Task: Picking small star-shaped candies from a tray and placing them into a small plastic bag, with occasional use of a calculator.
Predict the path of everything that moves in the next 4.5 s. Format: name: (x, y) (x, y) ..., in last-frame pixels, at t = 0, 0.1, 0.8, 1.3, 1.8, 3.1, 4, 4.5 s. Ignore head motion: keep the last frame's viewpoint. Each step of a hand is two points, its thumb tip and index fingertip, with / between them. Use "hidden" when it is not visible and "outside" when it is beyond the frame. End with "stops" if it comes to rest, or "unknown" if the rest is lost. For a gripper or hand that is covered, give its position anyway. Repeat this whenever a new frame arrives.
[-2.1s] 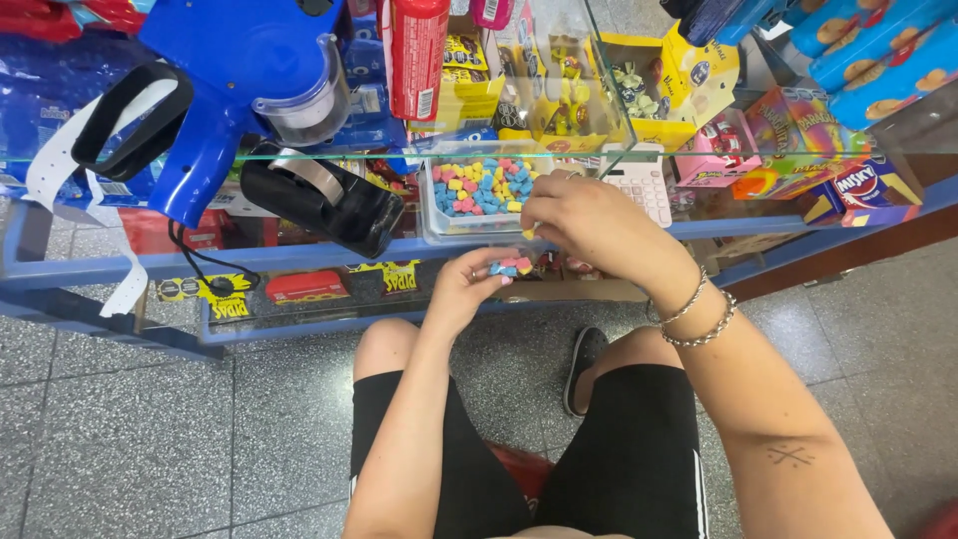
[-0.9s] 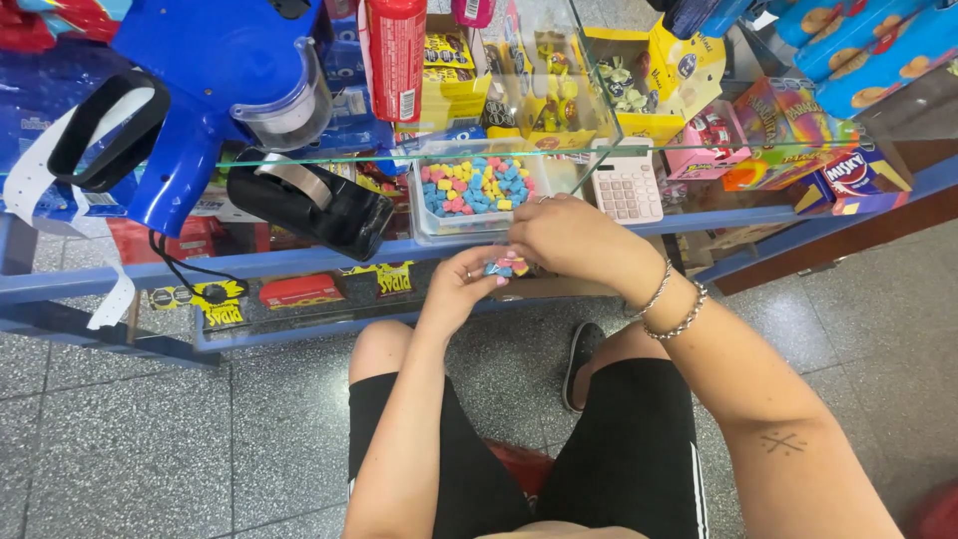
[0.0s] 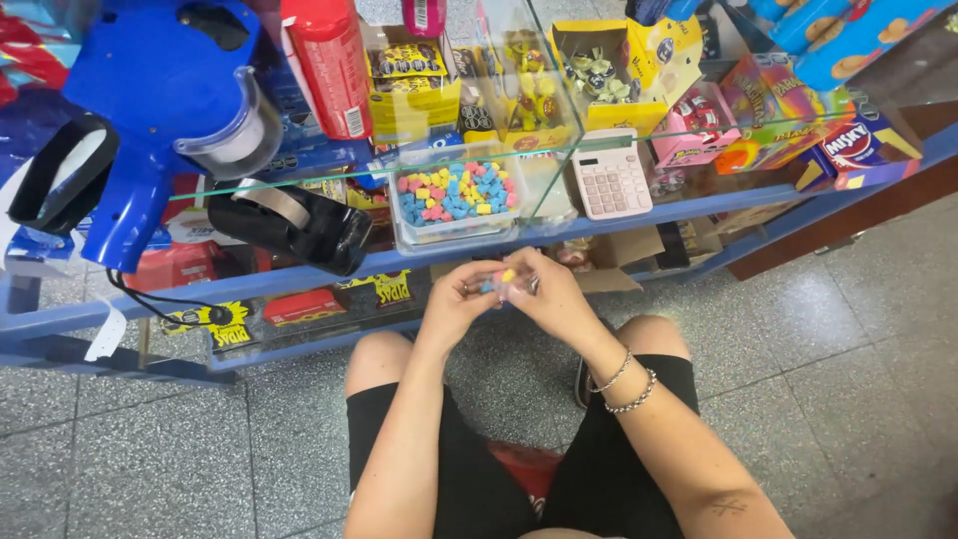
small clear plastic bag of candies: (498, 283) (508, 283) (554, 299) (555, 322) (558, 321) (568, 329) (571, 328) (563, 325)
left hand: (507, 296)/(505, 263) (510, 291)/(512, 264) (542, 295)/(546, 290) (540, 308)/(541, 299) (539, 313)/(540, 301) (555, 325)/(560, 303) (550, 314)/(558, 303) (547, 318)/(545, 288)
right hand: (503, 292)/(502, 268) (515, 288)/(509, 265) (573, 282)/(571, 286) (571, 306)/(566, 306) (579, 308)/(570, 303) (581, 308)/(577, 300) (596, 300)/(579, 299) (576, 315)/(573, 304)

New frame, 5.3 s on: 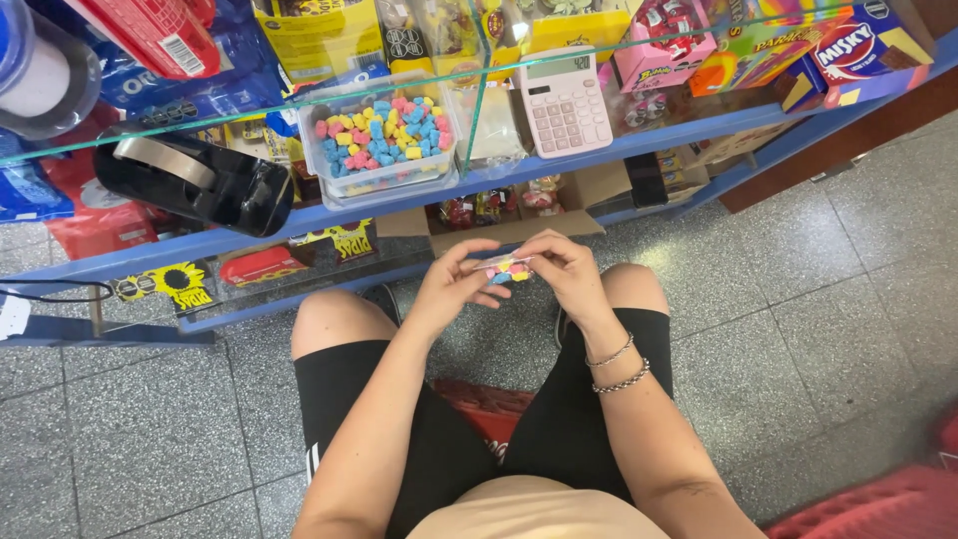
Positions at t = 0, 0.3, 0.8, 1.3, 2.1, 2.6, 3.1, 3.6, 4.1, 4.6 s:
small clear plastic bag of candies: (507, 269) (502, 271) (509, 268) (504, 275) (513, 309) (512, 306) (500, 272) (497, 270) (470, 252) (318, 222)
left hand: (490, 274)/(495, 245) (478, 271)/(500, 255) (491, 271)/(495, 257) (496, 280)/(502, 259) (499, 308)/(510, 322) (500, 311)/(507, 312) (492, 274)/(497, 256) (484, 269)/(490, 254) (461, 250)/(464, 237) (301, 232)/(302, 215)
right hand: (525, 258)/(517, 251) (527, 262)/(516, 262) (531, 258)/(510, 235) (513, 276)/(509, 263) (535, 318)/(529, 329) (520, 318)/(517, 320) (517, 268)/(517, 258) (515, 264)/(515, 258) (491, 231)/(482, 225) (244, 166)/(262, 172)

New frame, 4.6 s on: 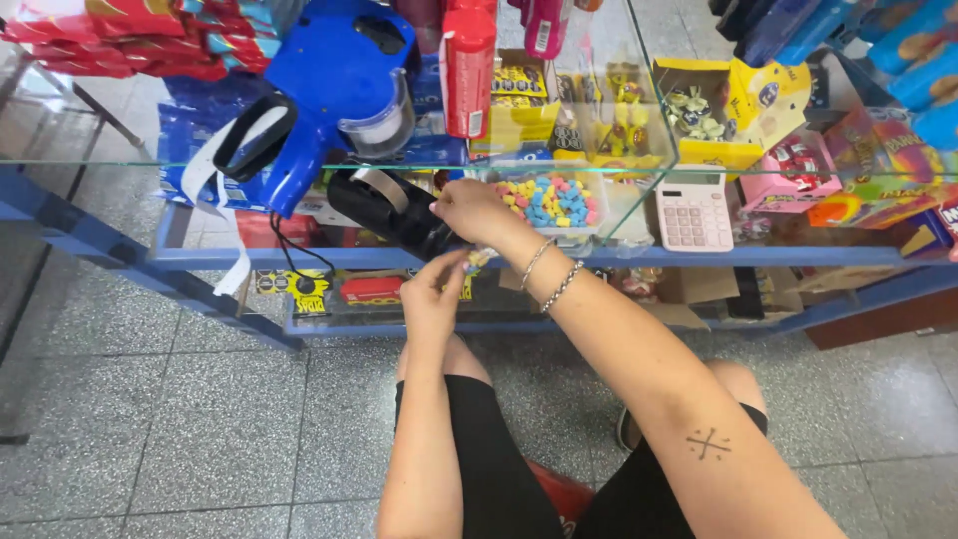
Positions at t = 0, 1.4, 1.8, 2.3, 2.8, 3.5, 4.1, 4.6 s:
small clear plastic bag of candies: (477, 259) (450, 260) (451, 258) (452, 261) (547, 286) (658, 304) (632, 307) (634, 309)
strip of clear adhesive tape: (424, 196) (425, 227) (426, 231) (459, 237) (586, 292) (688, 318) hidden hidden
left hand: (462, 264)/(467, 250) (438, 260)/(442, 244) (438, 261)/(442, 246) (441, 262)/(443, 246) (528, 285)/(532, 268) (640, 299)/(645, 286) (623, 305)/(629, 286) (644, 326)/(641, 297)
right hand: (432, 205)/(438, 212) (431, 237)/(440, 236) (434, 241)/(444, 241) (450, 215)/(444, 214) (607, 287)/(601, 284) (705, 319)/(714, 303) (640, 319)/(669, 267) (642, 316)/(667, 273)

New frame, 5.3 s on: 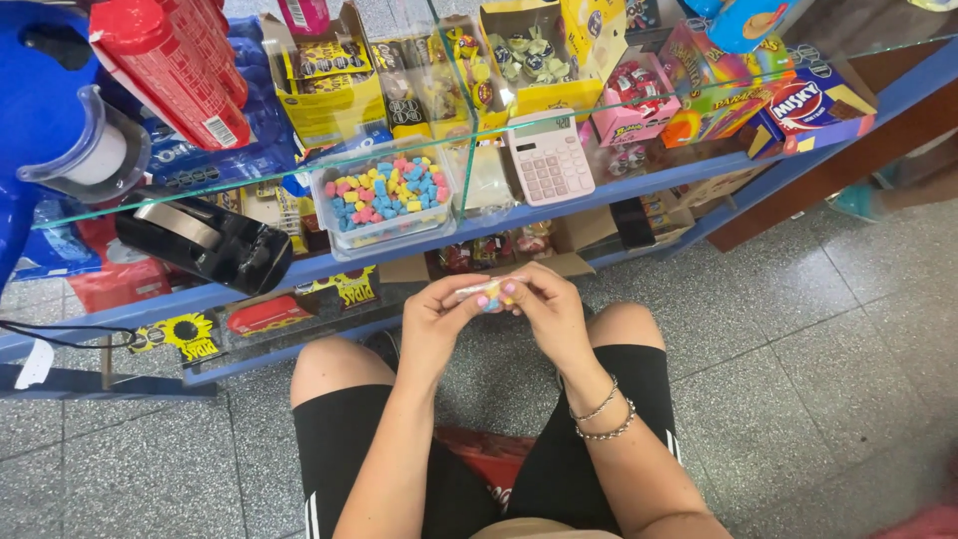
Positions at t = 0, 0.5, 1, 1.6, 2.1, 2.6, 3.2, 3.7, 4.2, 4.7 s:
small clear plastic bag of candies: (494, 295) (495, 291) (480, 292) (482, 301) (492, 295) (473, 292) (471, 289) (470, 287) (490, 279) (485, 277)
left hand: (491, 298)/(488, 275) (474, 302)/(498, 291) (473, 294)/(473, 279) (493, 309)/(486, 284) (474, 291)/(477, 287) (485, 305)/(474, 270) (476, 294)/(464, 265) (464, 287)/(464, 273) (491, 284)/(487, 271) (486, 280)/(485, 268)
right hand: (503, 285)/(498, 280) (503, 287)/(491, 275) (497, 296)/(495, 274) (498, 296)/(494, 271) (498, 308)/(496, 269) (487, 302)/(484, 287) (477, 308)/(476, 296) (481, 303)/(475, 295) (513, 268)/(514, 255) (575, 160)/(568, 144)

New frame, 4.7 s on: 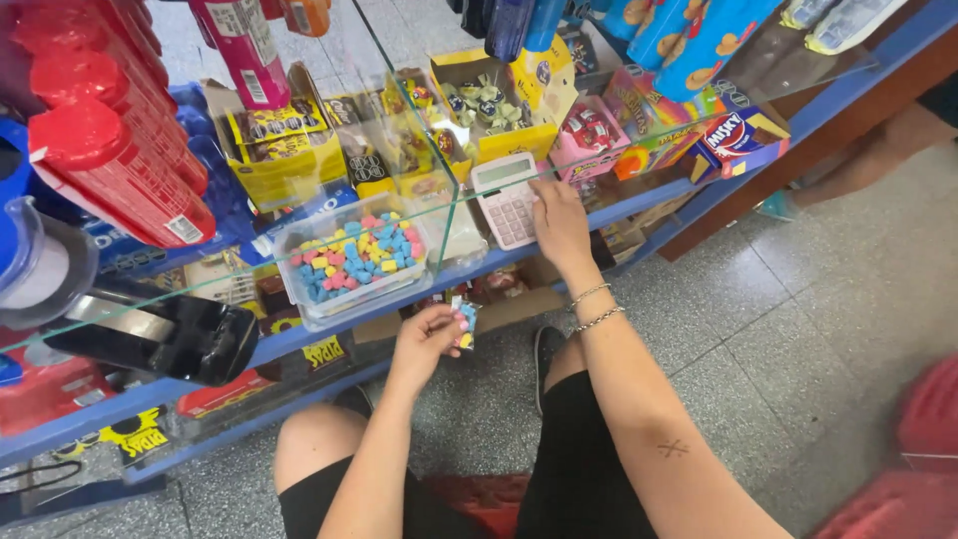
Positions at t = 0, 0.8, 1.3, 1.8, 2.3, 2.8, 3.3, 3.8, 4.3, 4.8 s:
small clear plastic bag of candies: (464, 322) (457, 317) (453, 318) (454, 315) (453, 313) (455, 309) (489, 333) (497, 367) (523, 352) (504, 350)
left hand: (466, 325)/(462, 312) (457, 317)/(454, 307) (454, 319)/(450, 308) (455, 319)/(451, 308) (454, 316)/(449, 304) (446, 315)/(445, 300) (482, 340)/(482, 315) (481, 355)/(489, 333) (508, 339)/(525, 327) (487, 345)/(495, 337)
right hand: (539, 198)/(530, 184) (519, 237)/(507, 232) (535, 222)/(530, 201) (518, 224)/(508, 204) (565, 224)/(551, 222) (552, 251)/(535, 246) (484, 342)/(484, 319) (494, 360)/(497, 356) (522, 333)/(525, 336) (507, 342)/(505, 345)

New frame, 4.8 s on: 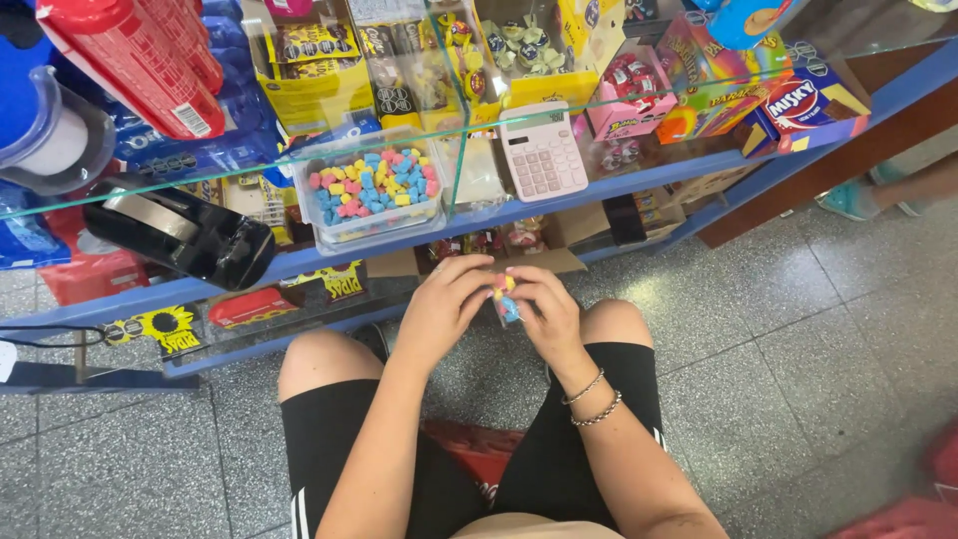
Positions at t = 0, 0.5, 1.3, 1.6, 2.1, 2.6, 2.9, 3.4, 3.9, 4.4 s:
small clear plastic bag of candies: (506, 298) (495, 305) (508, 301) (504, 296) (505, 289) (494, 296) (489, 295) (495, 292) (485, 306) (486, 290)
left hand: (490, 290)/(499, 284) (479, 294)/(479, 299) (492, 301)/(495, 299) (487, 292)/(491, 286) (493, 304)/(490, 255) (468, 284)/(474, 278) (461, 276)/(462, 273) (477, 297)/(476, 267) (480, 295)/(481, 269) (485, 300)/(489, 271)
right hand: (511, 291)/(508, 294) (494, 294)/(491, 287) (486, 297)/(496, 284) (488, 299)/(489, 283) (501, 295)/(503, 279) (492, 302)/(492, 287) (489, 309)/(493, 305) (490, 302)/(494, 295) (483, 296)/(485, 288) (487, 293)/(485, 288)

